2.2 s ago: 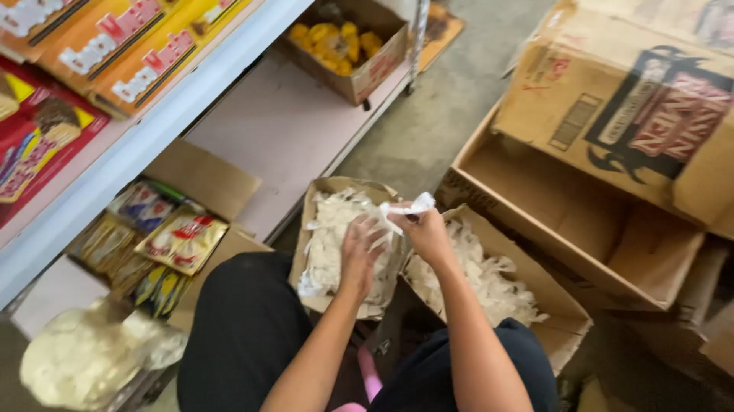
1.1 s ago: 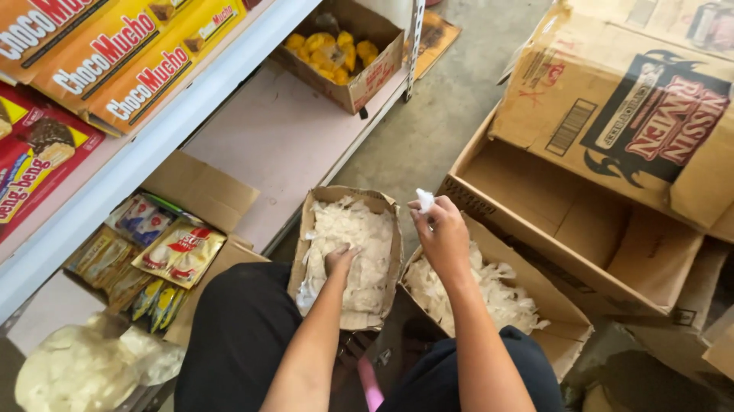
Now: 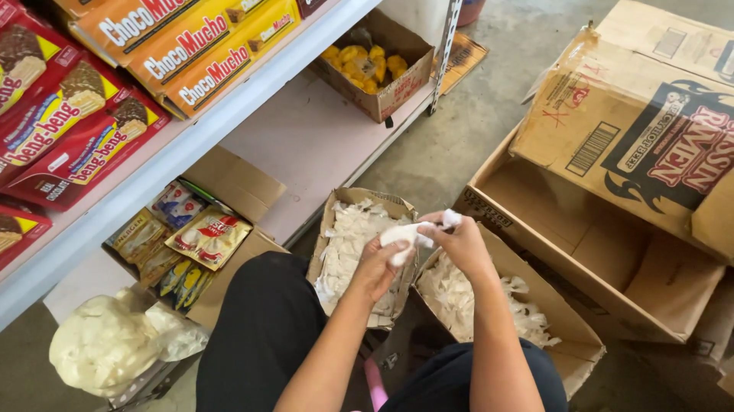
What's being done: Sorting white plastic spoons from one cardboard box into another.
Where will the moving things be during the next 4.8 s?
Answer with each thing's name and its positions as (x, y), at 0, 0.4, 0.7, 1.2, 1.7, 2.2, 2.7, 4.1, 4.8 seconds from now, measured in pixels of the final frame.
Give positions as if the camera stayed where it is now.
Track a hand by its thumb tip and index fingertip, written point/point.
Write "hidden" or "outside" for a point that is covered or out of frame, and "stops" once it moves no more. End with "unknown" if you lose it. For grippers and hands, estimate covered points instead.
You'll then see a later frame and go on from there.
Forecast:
left hand: (406, 244)/(406, 231) (407, 241)/(400, 233) (384, 232)/(390, 231) (395, 235)/(400, 230) (377, 236)/(384, 239) (376, 244)/(378, 246) (371, 280)/(346, 258) (400, 229)/(398, 225) (407, 222)/(414, 223)
right hand: (423, 229)/(422, 222) (416, 233)/(415, 226) (418, 229)/(415, 220) (420, 226)/(420, 228) (426, 229)/(425, 228) (505, 224)/(505, 210) (492, 205)/(490, 197) (428, 217)/(431, 216) (419, 233)/(412, 208)

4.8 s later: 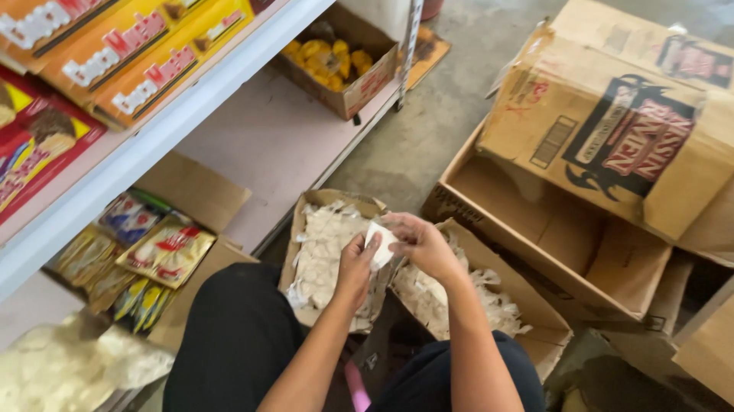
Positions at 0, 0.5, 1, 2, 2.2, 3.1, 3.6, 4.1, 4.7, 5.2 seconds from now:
small white plastic packet: (380, 244) (367, 237) (383, 246) (398, 259) (394, 254) (466, 237) hidden hidden hidden hidden
small white plastic packet: hidden hidden hidden hidden hidden hidden hidden hidden (362, 259) (390, 220)
left hand: (377, 235)/(384, 235) (364, 228)/(365, 234) (351, 244)/(360, 250) (381, 231)/(394, 234) (371, 233)/(380, 238) (342, 246)/(346, 256) (340, 288)/(334, 272) (330, 286)/(328, 283) (358, 263)/(353, 260) (388, 234)/(385, 227)
right hand: (388, 247)/(381, 221) (369, 252)/(370, 224) (398, 230)/(390, 221) (402, 250)/(400, 240) (396, 243)/(390, 237) (461, 241)/(459, 237) (511, 221)/(500, 204) (444, 229)/(437, 214) (434, 235)/(424, 220) (392, 234)/(401, 219)

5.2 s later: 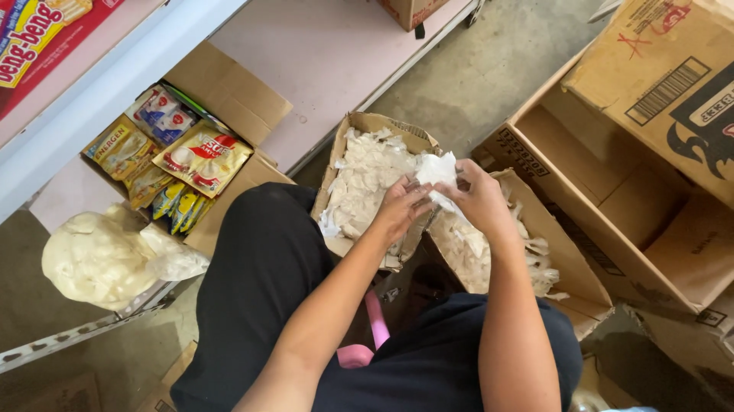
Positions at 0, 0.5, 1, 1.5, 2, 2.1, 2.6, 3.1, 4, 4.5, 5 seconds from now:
small white plastic packet: (435, 171) (430, 189) (423, 184) (410, 194) (432, 166) (444, 161) (431, 169) (439, 213) hidden hidden hidden
small white plastic packet: hidden hidden (448, 213) (448, 221) (452, 220) (449, 216) (445, 198) hidden hidden hidden hidden
left hand: (428, 185)/(426, 177) (425, 182)/(427, 173) (407, 174)/(419, 171) (400, 173)/(410, 175) (439, 194)/(447, 194) (429, 200)/(432, 201) (442, 183)/(447, 182) (422, 189)/(455, 191) (367, 231)/(361, 215) (386, 218)/(388, 207) (445, 179)/(442, 156)
right hand: (436, 188)/(449, 172) (437, 179)/(442, 174) (440, 174)/(441, 179) (429, 202)/(430, 200) (448, 174)/(445, 167) (466, 169)/(460, 164) (466, 168)/(460, 165) (449, 195)/(441, 198) (531, 216)/(526, 207) (477, 206)/(475, 188) (447, 198)/(448, 182)

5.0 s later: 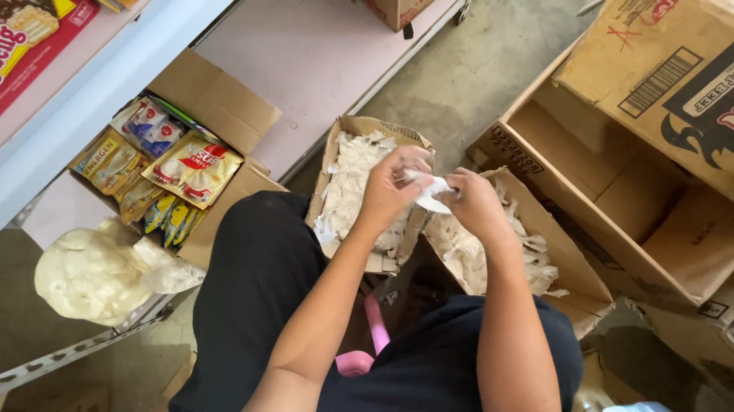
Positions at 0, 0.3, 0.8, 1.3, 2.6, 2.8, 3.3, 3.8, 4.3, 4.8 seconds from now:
small white plastic packet: (428, 191) (429, 181) (460, 172) (450, 188) (458, 185) (455, 197) (510, 214) hidden hidden hidden
small white plastic packet: hidden hidden hidden (385, 183) (417, 183) (415, 187) (492, 214) hidden hidden hidden
small white plastic packet: hidden hidden hidden hidden hidden hidden hidden hidden (409, 167) (434, 179)
left hand: (435, 182)/(431, 159) (415, 177)/(413, 173) (365, 207)/(350, 200) (393, 195)/(381, 190) (417, 179)/(426, 174) (409, 170)/(419, 175) (355, 191)/(352, 194) (349, 173)/(342, 161) (402, 173)/(400, 168) (428, 183)/(430, 178)
right hand: (439, 200)/(440, 184) (424, 184)/(435, 189) (457, 171)/(460, 164) (450, 179)/(448, 166) (431, 183)/(436, 171) (425, 193)/(440, 193) (495, 217)/(505, 200) (520, 197)/(526, 175) (449, 193)/(449, 168) (440, 182)/(445, 178)

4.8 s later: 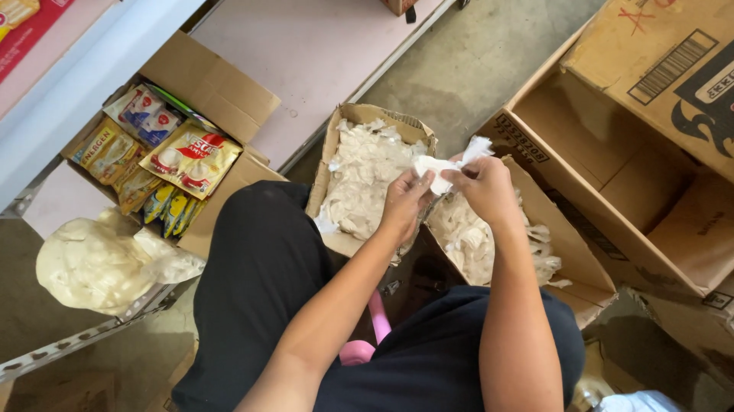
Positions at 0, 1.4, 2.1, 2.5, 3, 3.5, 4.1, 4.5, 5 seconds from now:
small white plastic packet: hidden (421, 141) (448, 164) (446, 169) (448, 170) (459, 162) (483, 149) (451, 181) (450, 187)
small white plastic packet: hidden hidden hidden hidden (422, 154) (442, 162) (443, 173) (422, 163) (421, 172)
left hand: (432, 175)/(434, 169) (421, 138)/(428, 136) (371, 168)/(349, 153) (352, 179)/(350, 177) (408, 154)/(412, 145) (454, 164)/(456, 135) (447, 177)/(449, 151) (402, 142)/(413, 144) (392, 152)/(409, 160)
right hand: (445, 174)/(449, 170) (425, 204)/(428, 171) (449, 158)/(452, 156) (448, 163)/(462, 162) (450, 167)/(451, 155) (454, 171)/(454, 160) (454, 164)/(453, 158) (453, 161)/(451, 159) (450, 165)/(447, 162)

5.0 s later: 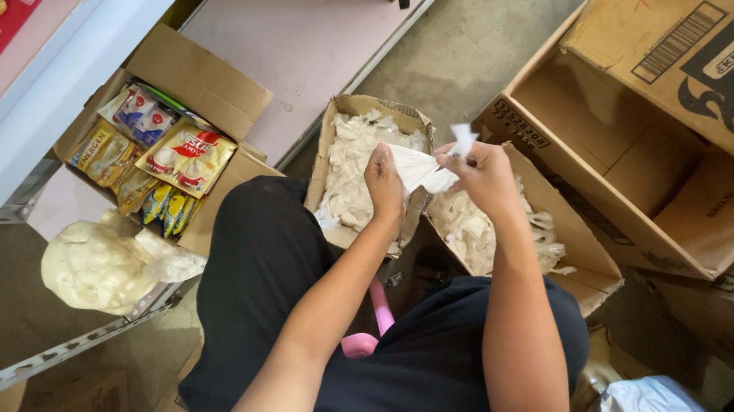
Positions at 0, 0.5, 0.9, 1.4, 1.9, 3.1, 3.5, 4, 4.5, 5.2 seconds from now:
small white plastic packet: (442, 180) (505, 169) hidden hidden hidden hidden hidden hidden hidden hidden
small white plastic packet: (413, 166) (496, 192) hidden hidden hidden hidden hidden hidden hidden hidden
small white plastic packet: hidden hidden hidden hidden (431, 186) (428, 163) (427, 166) (430, 162) (443, 154) (434, 186)
small white plastic packet: hidden hidden hidden hidden hidden hidden hidden hidden (368, 196) (400, 165)
left hand: (383, 147)/(401, 154) (385, 177)/(378, 178) (356, 226)/(349, 214) (349, 215)/(347, 214) (430, 190)/(434, 182) (422, 160)/(416, 144) (413, 164)/(403, 157) (409, 160)/(409, 159) (363, 195)/(368, 189) (411, 170)/(414, 165)
right hand: (441, 158)/(438, 155) (493, 181)/(499, 175) (511, 179)/(506, 164) (478, 184)/(476, 163) (435, 202)/(431, 169) (429, 165)/(429, 152) (431, 160)/(434, 151) (439, 161)/(442, 150) (455, 156)/(456, 145) (428, 202)/(436, 188)

